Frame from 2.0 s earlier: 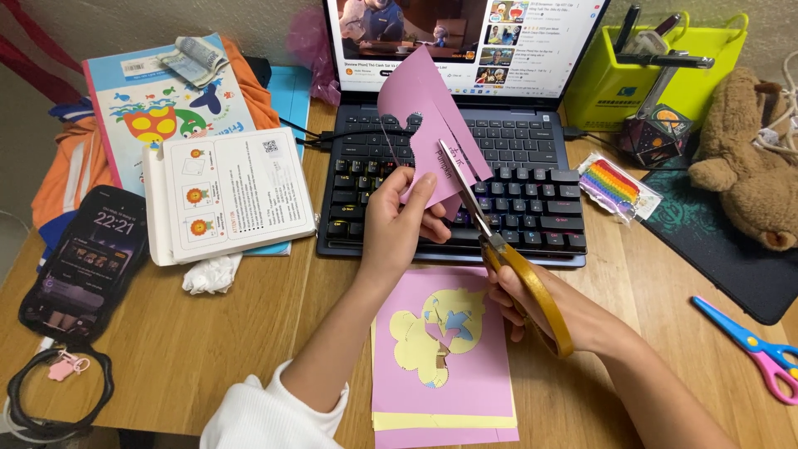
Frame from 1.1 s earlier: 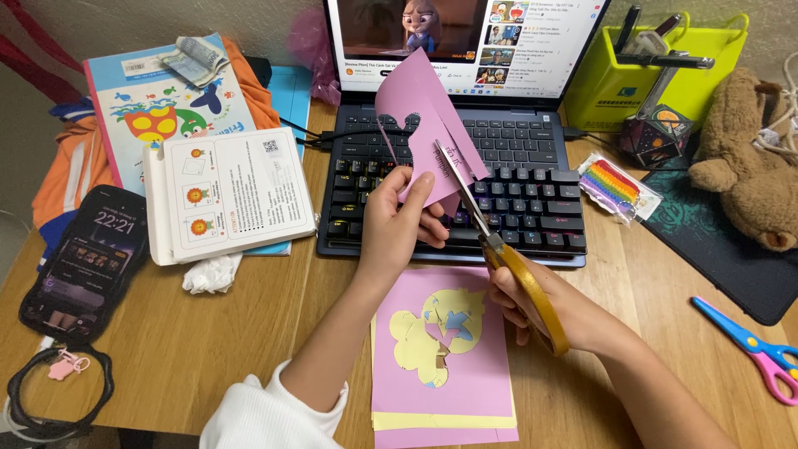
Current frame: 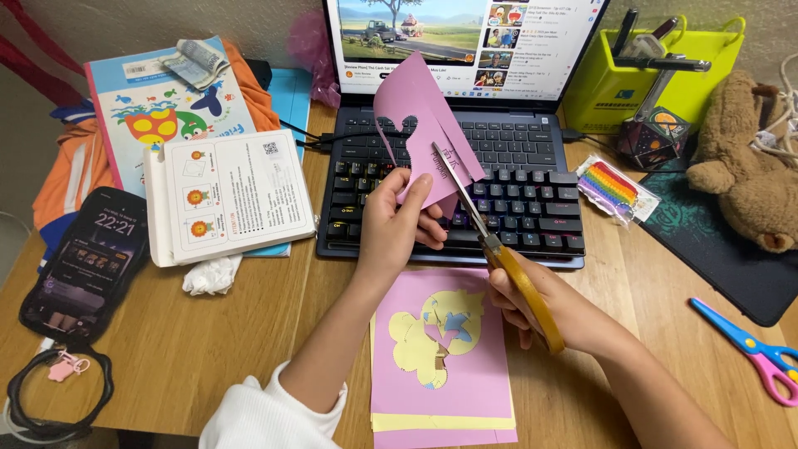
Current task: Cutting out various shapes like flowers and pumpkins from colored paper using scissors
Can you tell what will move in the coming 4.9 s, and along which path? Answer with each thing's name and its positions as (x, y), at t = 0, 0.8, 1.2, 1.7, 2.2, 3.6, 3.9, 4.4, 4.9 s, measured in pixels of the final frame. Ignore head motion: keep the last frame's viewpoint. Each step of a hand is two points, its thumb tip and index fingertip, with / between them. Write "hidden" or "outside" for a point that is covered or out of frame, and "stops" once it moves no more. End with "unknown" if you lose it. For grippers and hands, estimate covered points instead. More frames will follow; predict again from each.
pink pumpkin cutout sheet: (426, 132) (441, 138) (440, 138) (444, 140) (444, 140) (439, 122) (424, 111) (426, 124) (432, 111)
left hand: (426, 180)/(435, 192) (439, 188)/(446, 200) (440, 189)/(446, 201) (446, 191)/(452, 204) (447, 191)/(452, 204) (418, 176)/(431, 182) (406, 170)/(419, 174) (408, 171)/(423, 177) (411, 172)/(425, 176)
right hand: (492, 272)/(482, 292) (494, 268)/(483, 289) (495, 269)/(484, 288) (495, 267)/(484, 286) (496, 268)/(483, 284) (489, 267)/(478, 297) (495, 267)/(479, 291) (495, 293)/(472, 291) (494, 295)/(482, 278)

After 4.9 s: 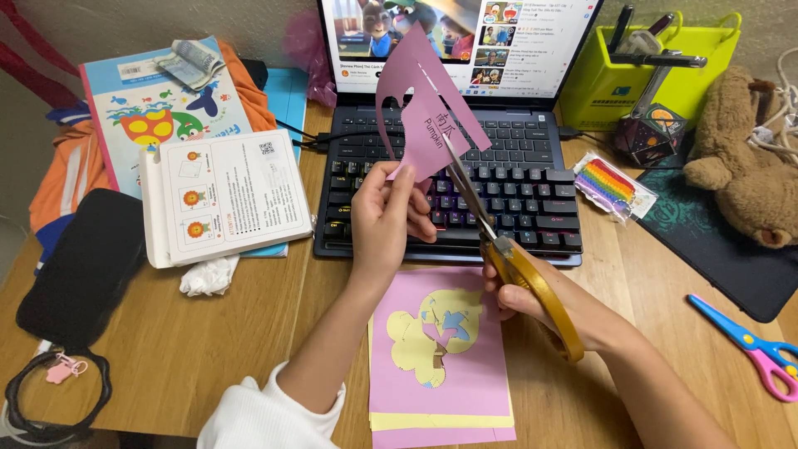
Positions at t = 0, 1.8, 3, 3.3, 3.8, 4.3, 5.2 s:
pink pumpkin cutout sheet: (428, 110) (444, 122) (442, 122) (440, 123) (433, 126) (439, 127) (442, 128)
left hand: (407, 171)/(421, 175) (432, 184)/(443, 191) (432, 184)/(443, 191) (430, 183)/(441, 191) (428, 182)/(442, 194) (435, 186)/(447, 205) (440, 188)/(451, 208)
right hand: (491, 293)/(479, 277) (490, 270)/(482, 278) (492, 260)/(484, 285) (496, 257)/(489, 288) stops

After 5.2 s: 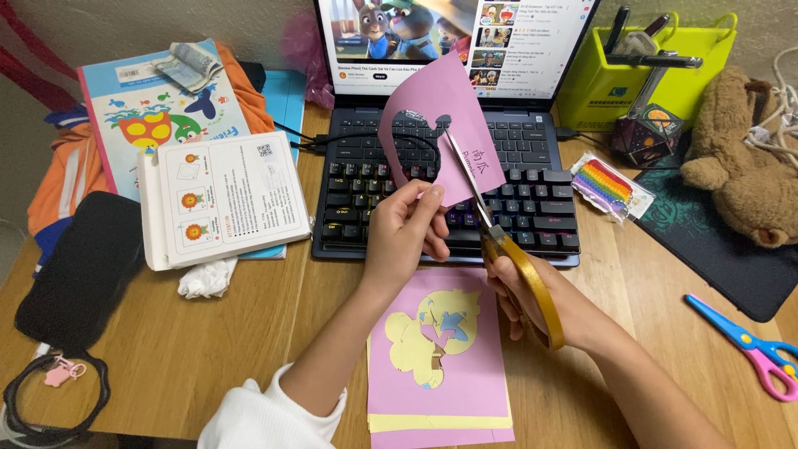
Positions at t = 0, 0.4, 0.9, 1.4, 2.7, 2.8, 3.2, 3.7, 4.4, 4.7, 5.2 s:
gold-handled scissors: (496, 233) (496, 233) (506, 226) (505, 235) (490, 257) (490, 260) (486, 264) (481, 266) stops
pink pumpkin cutout sheet: (440, 130) (440, 130) (457, 132) (450, 135) (366, 128) (361, 130) (356, 141) (358, 137) (363, 132) (365, 132) (353, 118)
left hand: (439, 190)/(450, 210) (439, 190)/(451, 209) (428, 183)/(436, 191) (347, 146)/(339, 131) (306, 140)/(310, 138) (303, 140)/(306, 137) (304, 141)/(305, 139) (306, 141)/(308, 136) (310, 143)/(308, 132) (310, 143)/(309, 131) (318, 145)/(311, 131)
right hand: (499, 255)/(491, 290) (498, 255)/(493, 290) (507, 247)/(492, 276) (542, 257)/(496, 294) (524, 254)/(494, 319) (522, 256)/(494, 320) (511, 264)/(495, 324) (502, 271)/(495, 325) (500, 275)/(492, 331) stops

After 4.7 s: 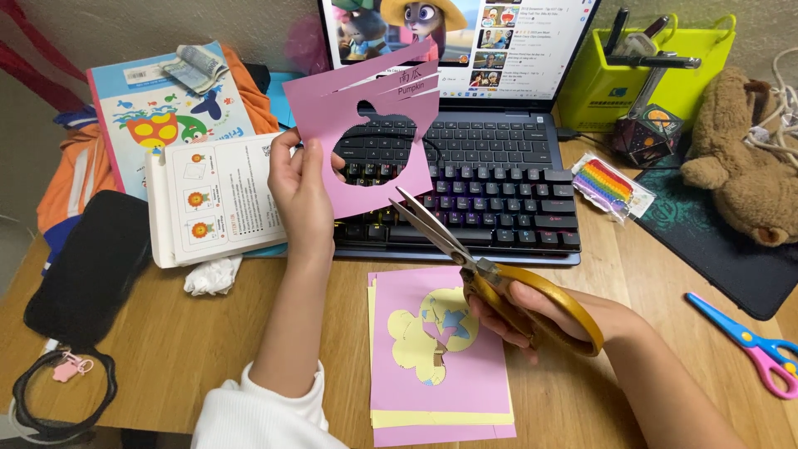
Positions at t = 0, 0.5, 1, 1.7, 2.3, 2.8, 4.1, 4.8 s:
gold-handled scissors: (476, 266) (476, 266) (476, 266) (490, 232) (499, 225) (501, 219) (523, 209) (511, 213)
pink pumpkin cutout sheet: (365, 132) (354, 119) (337, 134) (266, 160) (250, 179) (257, 186) (281, 380) (281, 380)
left hand: (311, 143)/(311, 132) (319, 146)/(312, 132) (303, 146)/(285, 134) (285, 173)/(240, 133) (397, 315)/(400, 285) (268, 245)/(268, 230) (328, 427)/(318, 381) (441, 429)/(444, 398)
right hand: (495, 273)/(488, 325) (494, 273)/(486, 325) (494, 272)/(484, 324) (531, 253)/(471, 291) (545, 240)/(470, 275) (548, 237)/(474, 271) (564, 216)/(492, 258) (550, 221)/(482, 264)

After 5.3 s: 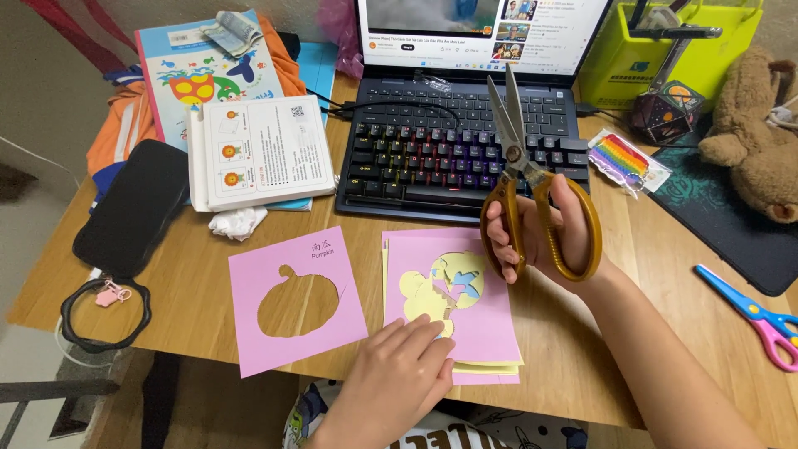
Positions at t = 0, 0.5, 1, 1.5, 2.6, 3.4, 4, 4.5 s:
gold-handled scissors: (520, 168) (531, 161) (531, 160) (530, 161) (562, 150) (681, 143) (704, 139) (701, 136)
pink pumpkin cutout sheet: (298, 301) (298, 301) (298, 301) (298, 301) (298, 301) (298, 301) (298, 301) (327, 334)
pink carrot cutout sheet: (451, 297) (446, 281) (444, 280) (443, 282) (407, 266) (518, 139) (555, 135) (551, 142)
left hand: (448, 361)/(449, 349) (427, 330)/(424, 335) (424, 327)/(421, 328) (430, 327)/(421, 330) (386, 252)/(399, 245) (463, 181)/(458, 182) (474, 218)/(442, 214) (355, 305)/(341, 287)
right hand: (556, 175)/(492, 221) (567, 170)/(499, 215) (568, 168)/(499, 215) (567, 168)/(498, 215) (571, 181)/(516, 198) (552, 179)/(594, 163) (579, 159)/(625, 150) (578, 164)/(618, 157)

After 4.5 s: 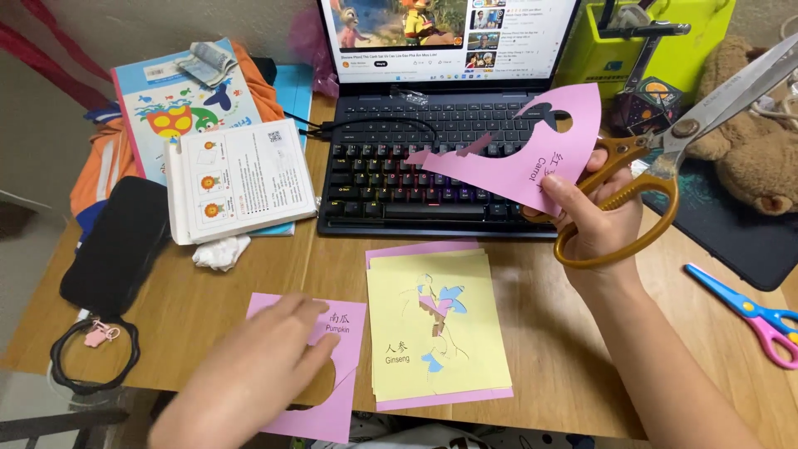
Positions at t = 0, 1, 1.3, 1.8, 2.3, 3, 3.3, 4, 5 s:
gold-handled scissors: (667, 145) (642, 157) (617, 161) (502, 192) (471, 219) (486, 217) (476, 228) stops
pink pumpkin cutout sheet: (307, 367) (302, 299) stops
pink carrot cutout sheet: (521, 156) (494, 165) (477, 179) (387, 115) (376, 151) (376, 152) (368, 144) (380, 146) (384, 147)
left hand: (332, 336)/(320, 316) (508, 268)/(497, 237) (470, 203)/(483, 191) (373, 168)/(387, 155) (392, 166)/(407, 158) (395, 171)/(398, 155) (384, 169)/(387, 153) (398, 176)/(403, 158) (401, 179)/(405, 161)
right hand: (546, 179)/(588, 169) (528, 198)/(568, 178) (510, 209)/(550, 189) (482, 225)/(468, 230) (469, 233)/(456, 257) (498, 225)/(471, 268) (491, 239)/(457, 280) (478, 254)/(465, 279) (480, 255)/(468, 281)

